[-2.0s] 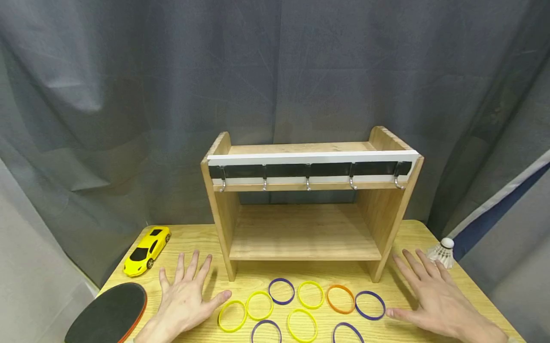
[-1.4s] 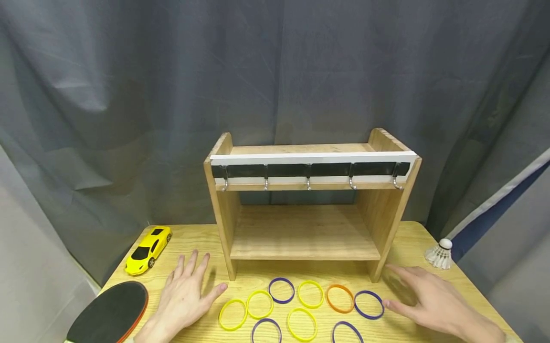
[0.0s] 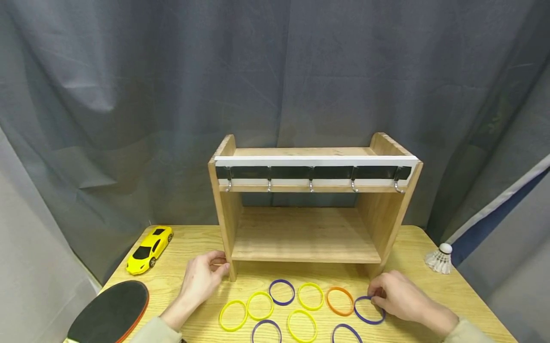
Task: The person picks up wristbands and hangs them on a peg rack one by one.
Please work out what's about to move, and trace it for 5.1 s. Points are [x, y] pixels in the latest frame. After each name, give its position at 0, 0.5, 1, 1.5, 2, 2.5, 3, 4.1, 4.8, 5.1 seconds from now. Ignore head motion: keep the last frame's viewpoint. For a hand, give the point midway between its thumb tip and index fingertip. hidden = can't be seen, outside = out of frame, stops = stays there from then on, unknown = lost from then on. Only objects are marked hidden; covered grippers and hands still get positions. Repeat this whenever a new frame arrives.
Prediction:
blue wristband: [370, 310] [370, 306] [355, 294] [325, 282] [299, 264] [270, 231] [252, 205] [236, 201] [231, 201] [231, 201]
right hand: [377, 297] [378, 291] [364, 281] [339, 270] [316, 254] [294, 228] [277, 210] [258, 208] [265, 218] [277, 232]

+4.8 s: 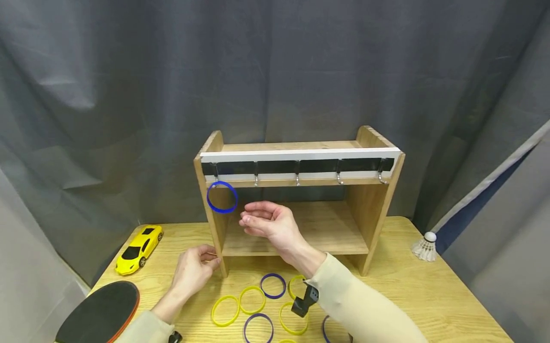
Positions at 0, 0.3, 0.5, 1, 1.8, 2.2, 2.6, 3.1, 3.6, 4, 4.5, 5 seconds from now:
blue wristband: [335, 331] [335, 331] [335, 331] [335, 331] [335, 331] [337, 327] [338, 327] [339, 327] [337, 319] [331, 305] [318, 284] [298, 266]
right hand: [254, 213] [266, 227] [280, 241] [318, 267] [348, 312] [345, 315] [343, 315] [345, 313] [346, 304] [342, 288] [332, 271] [316, 256]

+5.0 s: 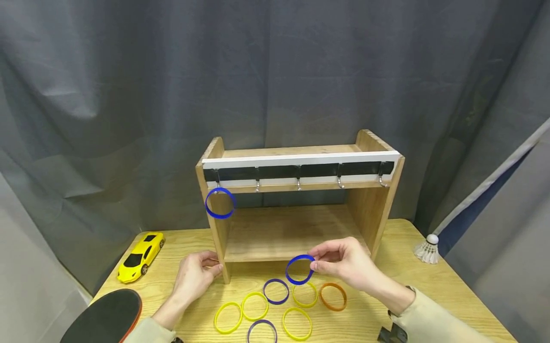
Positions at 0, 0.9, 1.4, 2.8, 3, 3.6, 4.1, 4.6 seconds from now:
blue wristband: [301, 270] [254, 236] [234, 211] [219, 203] stops
right hand: [318, 260] [277, 235] [261, 214] [249, 218] [265, 232] [334, 281] [348, 290] [350, 293]

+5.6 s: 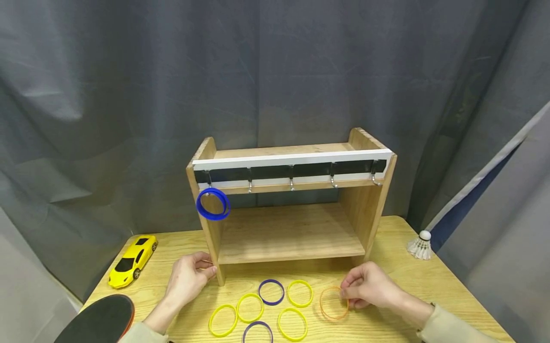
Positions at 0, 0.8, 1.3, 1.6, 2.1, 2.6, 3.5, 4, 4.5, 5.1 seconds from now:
orange wristband: [334, 303] [318, 287] [307, 274] [297, 267] [282, 247] [269, 217] [262, 196] [258, 202] [257, 202] [253, 202]
right hand: [348, 290] [334, 276] [325, 264] [317, 257] [304, 240] [294, 218] [286, 205] [279, 214] [277, 212] [307, 262]

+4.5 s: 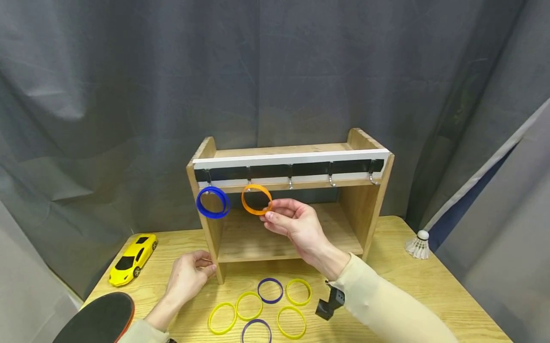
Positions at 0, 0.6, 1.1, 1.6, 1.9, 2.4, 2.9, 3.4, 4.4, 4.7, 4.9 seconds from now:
yellow wristband: [298, 292] [298, 292] [298, 292] [298, 292] [297, 293] [298, 296] [303, 296] [305, 291] [294, 273] [286, 261] [280, 253]
right hand: [276, 210] [305, 260] [317, 292] [313, 284] [313, 286] [316, 289] [320, 285] [321, 281] [314, 261] [308, 251] [303, 244]

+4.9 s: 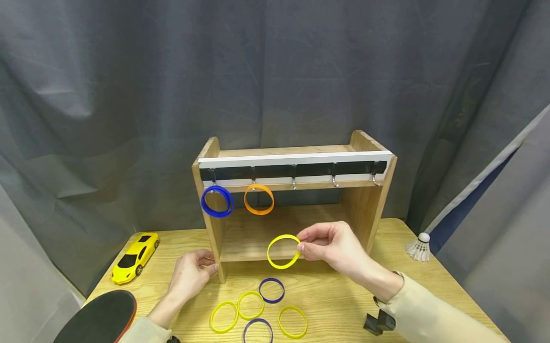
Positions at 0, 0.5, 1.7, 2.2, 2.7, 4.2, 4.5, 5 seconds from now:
yellow wristband: [284, 252] [274, 233] [259, 197] [258, 199] stops
right hand: [306, 244] [297, 226] [285, 200] [281, 203] [276, 207] [307, 294] [309, 302] [306, 309]

